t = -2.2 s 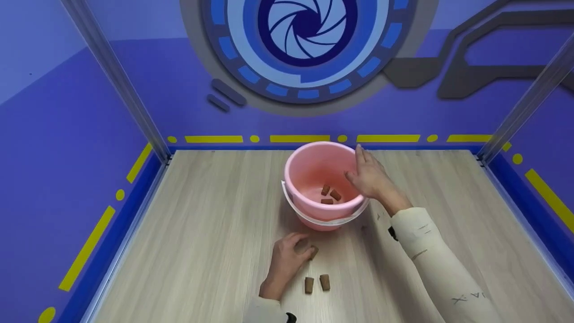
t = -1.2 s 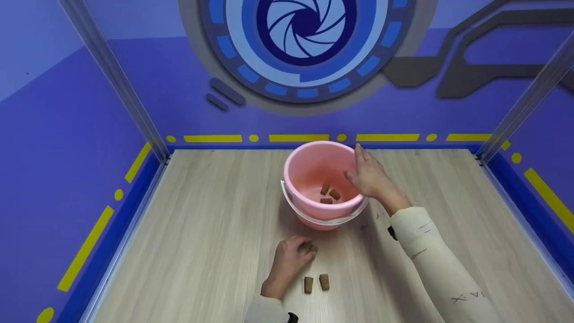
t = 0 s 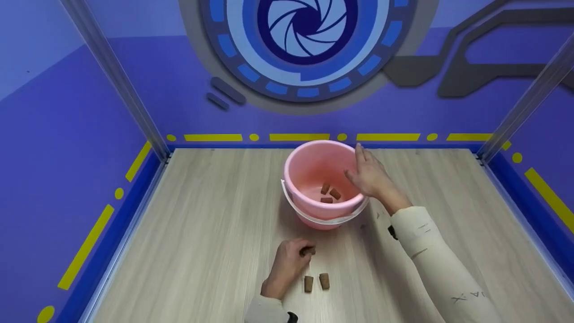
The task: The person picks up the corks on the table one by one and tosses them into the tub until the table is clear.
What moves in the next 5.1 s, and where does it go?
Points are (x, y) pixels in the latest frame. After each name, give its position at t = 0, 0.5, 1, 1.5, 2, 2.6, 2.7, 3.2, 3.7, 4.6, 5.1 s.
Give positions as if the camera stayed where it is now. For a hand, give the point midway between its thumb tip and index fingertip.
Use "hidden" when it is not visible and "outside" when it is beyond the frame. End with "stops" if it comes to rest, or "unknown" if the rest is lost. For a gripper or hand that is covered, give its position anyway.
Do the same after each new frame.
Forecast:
brown cork: (308, 250) (307, 249) (307, 247) (307, 242) (305, 238) (304, 236) (304, 235) (302, 231) (301, 225) (302, 215) (304, 210)
left hand: (316, 252) (317, 250) (315, 249) (314, 244) (312, 240) (311, 236) (311, 236) (310, 233) (309, 227) (310, 215) (311, 210)

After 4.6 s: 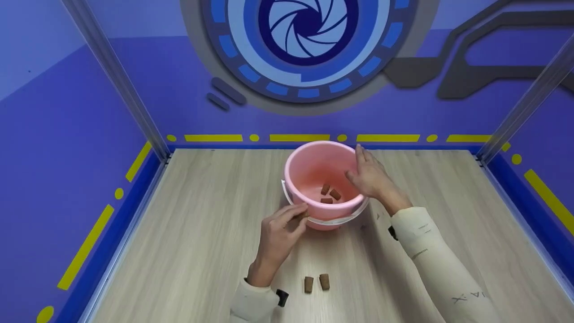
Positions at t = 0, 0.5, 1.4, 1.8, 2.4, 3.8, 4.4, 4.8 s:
brown cork: (302, 215) (304, 210) (308, 199) (309, 196) (313, 192) hidden hidden hidden
left hand: (310, 216) (312, 211) (316, 199) (318, 197) (321, 192) (323, 192) (323, 194) (322, 197)

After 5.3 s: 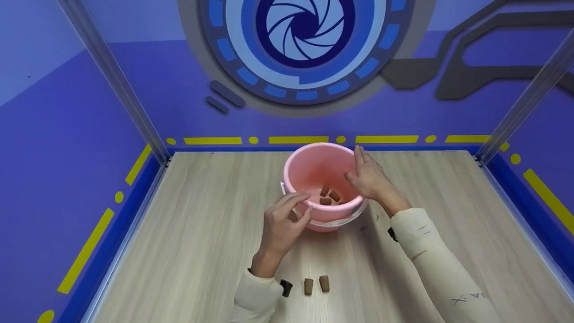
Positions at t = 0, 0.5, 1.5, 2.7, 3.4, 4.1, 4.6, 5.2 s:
brown cork: (309, 286) (309, 286) (309, 286) (309, 286) (308, 285) (309, 284) (308, 282) (308, 270)
left hand: (314, 205) (310, 217) (307, 242) (314, 274) (319, 287) (316, 287) (315, 282) (314, 272)

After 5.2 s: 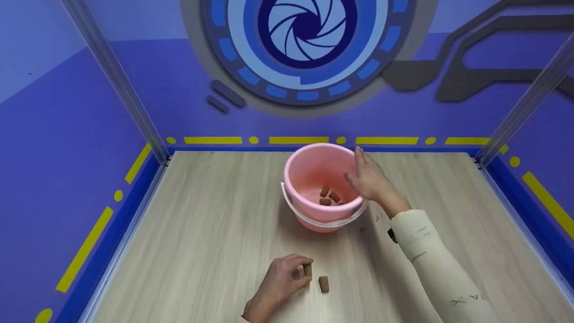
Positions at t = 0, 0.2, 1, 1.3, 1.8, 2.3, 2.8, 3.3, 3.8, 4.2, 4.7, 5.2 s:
brown cork: (308, 270) (307, 264) (311, 249) (313, 242) (312, 231) (312, 217) (311, 204) (314, 197) (316, 194) (317, 193) (317, 196) (317, 198)
left hand: (314, 273) (314, 267) (318, 250) (320, 245) (319, 233) (319, 220) (318, 207) (322, 199) stops

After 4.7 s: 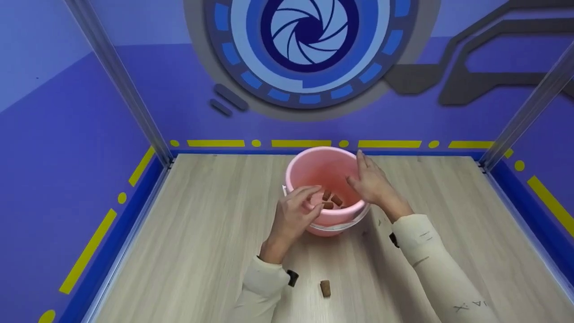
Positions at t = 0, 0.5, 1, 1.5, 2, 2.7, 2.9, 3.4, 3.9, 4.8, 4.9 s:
left hand: (325, 199) (324, 201) (321, 208) (316, 221) (316, 233) (323, 254) (326, 259) (330, 270) (333, 278) (333, 286) (334, 287)

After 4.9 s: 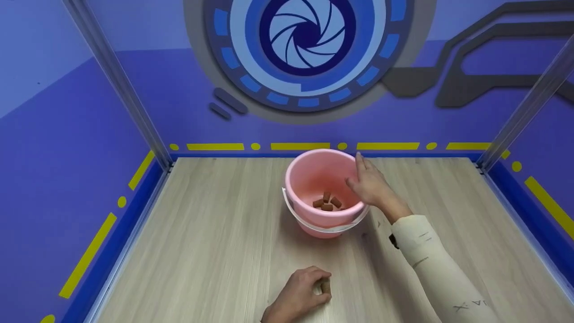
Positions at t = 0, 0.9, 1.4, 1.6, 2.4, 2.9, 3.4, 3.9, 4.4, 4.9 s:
brown cork: (326, 286) (326, 290) (326, 289) (326, 287) (321, 272) (321, 262) (318, 250) (317, 237) (318, 219) (322, 205)
left hand: (334, 289) (332, 293) (332, 291) (332, 291) (328, 276) (328, 265) (325, 253) (323, 239) (325, 221) (328, 207)

